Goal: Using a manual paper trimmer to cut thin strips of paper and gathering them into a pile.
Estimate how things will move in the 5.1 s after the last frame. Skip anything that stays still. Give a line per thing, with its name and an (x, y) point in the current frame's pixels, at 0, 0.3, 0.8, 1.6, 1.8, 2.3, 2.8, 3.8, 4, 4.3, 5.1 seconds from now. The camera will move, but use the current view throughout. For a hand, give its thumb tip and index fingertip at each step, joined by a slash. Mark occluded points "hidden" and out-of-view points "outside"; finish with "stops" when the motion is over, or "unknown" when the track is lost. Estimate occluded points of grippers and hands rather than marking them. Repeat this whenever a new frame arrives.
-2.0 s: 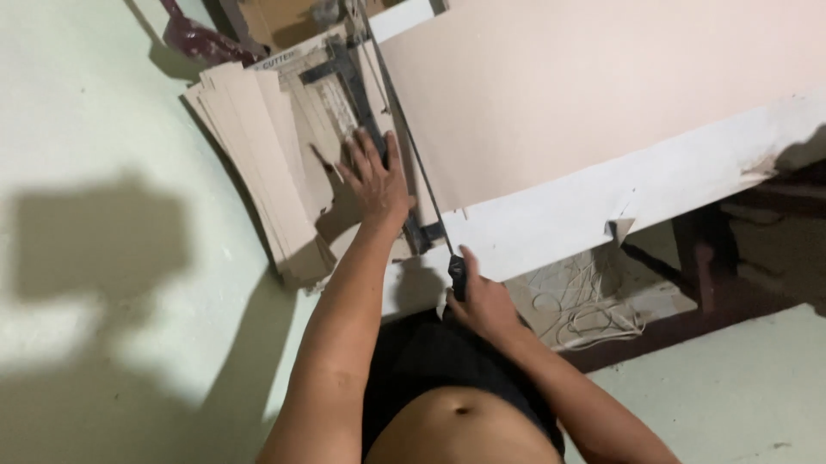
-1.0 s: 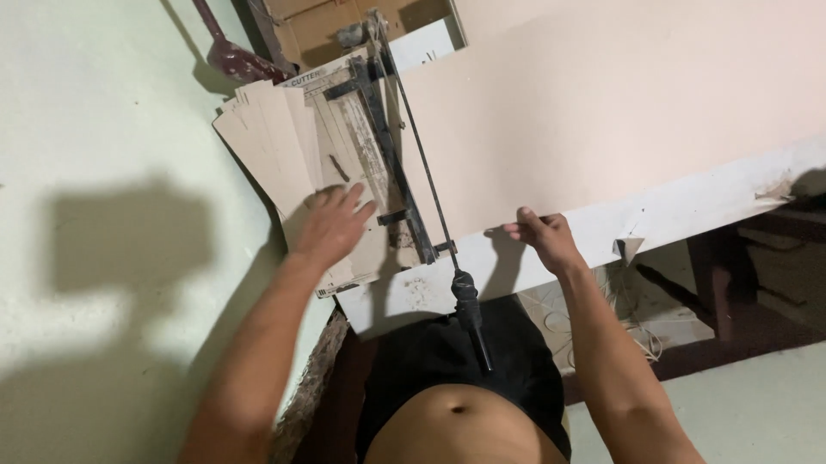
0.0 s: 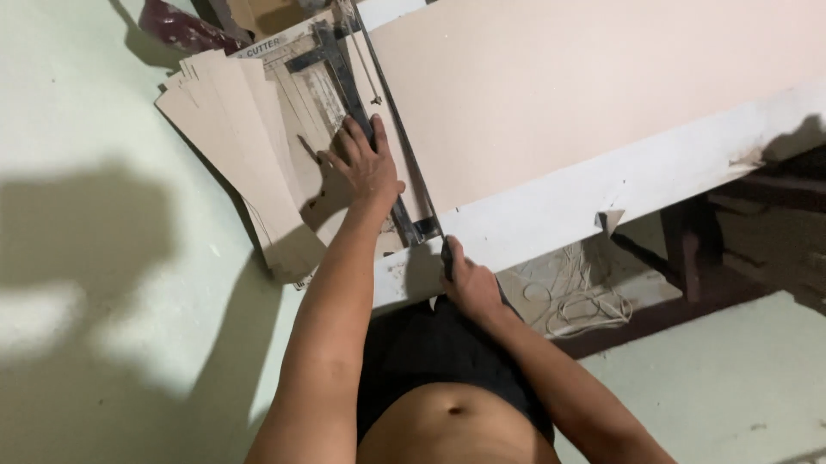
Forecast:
large beige paper sheet: (581, 85) (581, 85) (581, 85) (597, 95) (578, 92) (585, 77) (585, 77) (585, 77) (585, 77) (606, 81) (588, 88)
trimmer blade arm with black handle: (447, 250) (447, 247) (454, 269) (454, 269) (454, 269) (454, 269) (447, 246) (453, 269) stops
thin beige paper strip: (387, 129) (387, 129) (371, 153) hidden hidden hidden hidden hidden hidden hidden hidden
thin beige paper strip: hidden hidden hidden hidden hidden hidden (391, 126) (232, 148) (211, 131) hidden hidden
left hand: (401, 188)/(375, 121) (401, 187)/(376, 121) (401, 233)/(404, 233) (290, 180)/(221, 144) (311, 176)/(255, 136) (406, 193)/(379, 126) (406, 192)/(379, 127) (317, 228)/(328, 226) (294, 224)/(296, 219) (355, 218)/(354, 200) (407, 193)/(378, 128)
right hand: (445, 278)/(450, 238) (451, 274)/(453, 233) (476, 264)/(473, 238) (538, 184)/(538, 196) (503, 193)/(499, 206) (487, 183)/(487, 210) (448, 274)/(455, 235) (430, 211)/(426, 195) (490, 195)/(496, 198) (546, 172)/(552, 188) (488, 198)/(488, 213)

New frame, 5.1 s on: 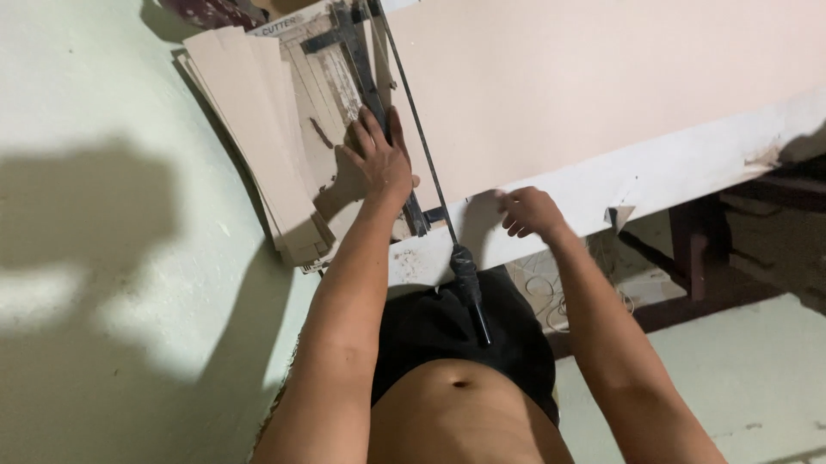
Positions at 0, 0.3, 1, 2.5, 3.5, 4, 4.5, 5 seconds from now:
large beige paper sheet: (587, 75) (587, 75) (587, 75) (614, 76) (592, 58) (608, 66) (608, 66) (638, 67)
thin beige paper strip: hidden hidden hidden hidden hidden hidden (400, 111) (261, 119)
left hand: (416, 181)/(389, 114) (417, 181)/(392, 113) (417, 182)/(391, 114) (295, 169)/(225, 131) (419, 178)/(391, 108) (414, 178)/(390, 107) (427, 168)/(421, 129) (327, 227)/(331, 229)
right hand: (498, 188)/(496, 204) (448, 284)/(464, 235) (453, 269)/(460, 231) (525, 178)/(522, 189) (519, 166)/(527, 193) (443, 289)/(461, 237) (456, 295)/(479, 240) (565, 151)/(561, 165)

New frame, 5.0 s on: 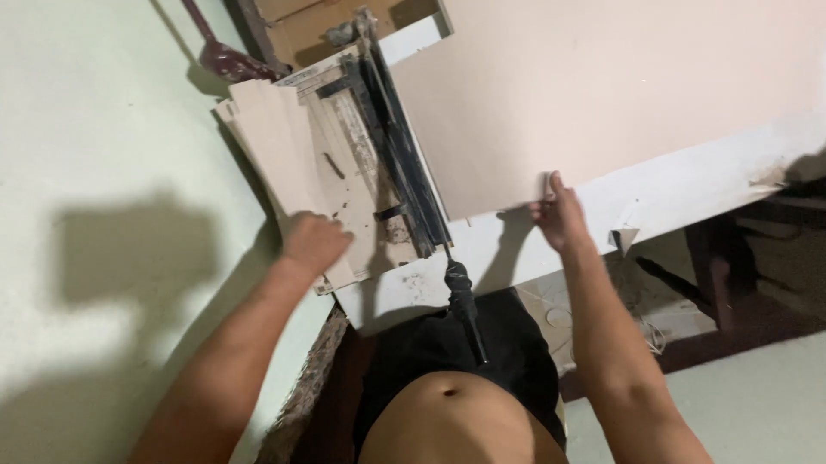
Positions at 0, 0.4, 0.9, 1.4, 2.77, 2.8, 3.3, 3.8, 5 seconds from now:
large beige paper sheet: (607, 97) (587, 106) (573, 103) stops
left hand: (333, 248)/(337, 250) (378, 218)/(382, 192) (419, 209)/(394, 145) (419, 208)/(395, 145) (428, 199)/(397, 140) (426, 199)/(396, 139) (418, 200)/(395, 139) (404, 191)/(415, 182) (422, 203)/(394, 144)
right hand: (553, 175)/(552, 189) (522, 196)/(519, 211) (496, 213)/(498, 224) (455, 278)/(463, 248) (523, 185)/(519, 205) (522, 184)/(517, 205) (458, 294)/(463, 250) (475, 282)/(474, 251) (510, 192)/(511, 215)

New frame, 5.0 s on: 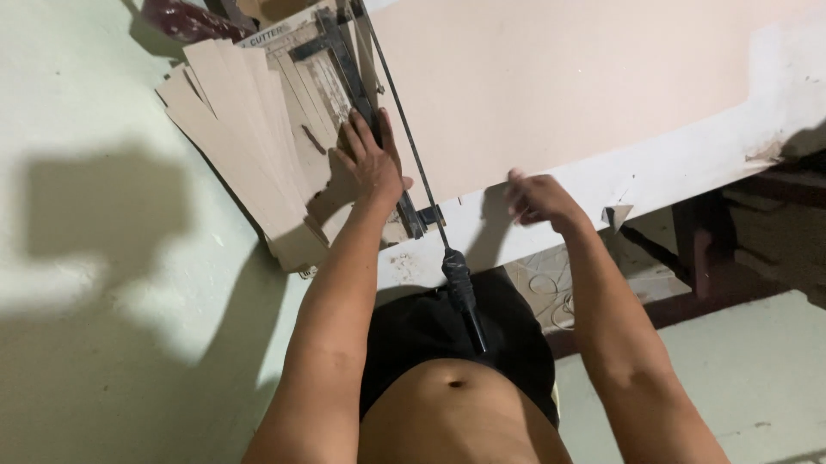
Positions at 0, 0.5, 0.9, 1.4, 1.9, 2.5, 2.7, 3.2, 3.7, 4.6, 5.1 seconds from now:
large beige paper sheet: (561, 77) (561, 77) (561, 77) (561, 77) (561, 77) (561, 77) (580, 68) (558, 84) stops
trimmer blade arm with black handle: (453, 262) (453, 239) (453, 264) stops
thin beige paper strip: hidden (396, 115) (391, 119) (305, 158) (266, 147) hidden hidden hidden hidden hidden hidden
thin beige paper strip: hidden hidden hidden hidden hidden hidden hidden hidden hidden (395, 123) (261, 135)
left hand: (411, 182)/(380, 115) (409, 183)/(381, 115) (424, 174)/(418, 160) (367, 260)/(370, 263) (290, 241)/(300, 231) (283, 155)/(213, 121) (298, 158)/(214, 127) (400, 188)/(381, 136) (409, 189)/(381, 125) (418, 197)/(428, 181) (316, 234)/(323, 233)
right hand: (507, 172)/(506, 196) (453, 266)/(459, 226) (447, 276)/(458, 243) (432, 193)/(421, 158) (441, 210)/(437, 173) (549, 177)/(559, 177) (555, 151)/(554, 161) (519, 182)/(517, 194) (506, 181)/(503, 200) (450, 291)/(465, 240) (513, 201)/(521, 196)

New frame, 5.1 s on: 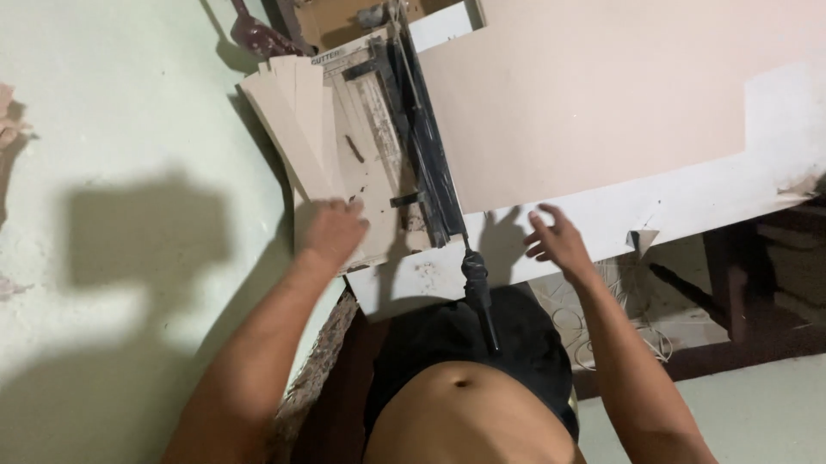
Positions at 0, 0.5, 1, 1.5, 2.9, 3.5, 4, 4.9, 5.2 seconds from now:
large beige paper sheet: (587, 106) (584, 113) (749, 187) (660, 116) (562, 113) (572, 108) stops
thin beige paper strip: hidden hidden hidden hidden hidden hidden (425, 140) (414, 144) (326, 160)
left hand: (347, 231)/(353, 232) (336, 197)/(289, 148) (345, 190)/(289, 150) (365, 213)/(325, 171) (433, 220)/(418, 184) (433, 197)/(413, 137) (435, 198)/(414, 135) (441, 218)/(441, 218) (368, 258)/(370, 264)
right hand: (531, 213)/(539, 211) (577, 177)/(578, 187) outside outside (512, 196)/(508, 202) (504, 198)/(503, 216) (466, 282)/(475, 239) (507, 255)/(499, 241) (549, 196)/(558, 204)

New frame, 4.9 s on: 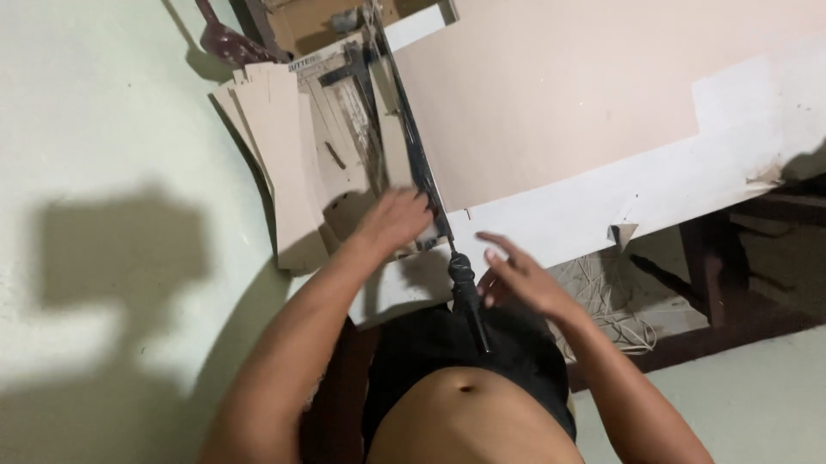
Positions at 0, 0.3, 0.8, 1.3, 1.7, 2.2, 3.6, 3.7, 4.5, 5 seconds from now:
large beige paper sheet: (552, 103) (552, 103) (543, 126) (534, 101) (534, 98) (534, 98) (541, 111) (534, 103) (527, 101) (527, 101)
thin beige paper strip: (394, 142) (304, 160) hidden hidden hidden hidden hidden hidden hidden hidden
left hand: (425, 216)/(424, 217) (351, 260)/(354, 265) (356, 211)/(361, 190) (428, 193)/(402, 133) (419, 196)/(398, 133) (422, 196)/(402, 132) (341, 184)/(294, 143) (336, 179)/(297, 133) (424, 196)/(401, 133) (430, 191)/(416, 143)
right hand: (490, 250)/(482, 237) (530, 191)/(540, 198) (520, 205)/(520, 221) (507, 181)/(504, 199) (462, 254)/(473, 215) (463, 287)/(466, 242) (516, 193)/(510, 207) (513, 184)/(508, 199) (437, 293)/(467, 232) (452, 298)/(476, 238)

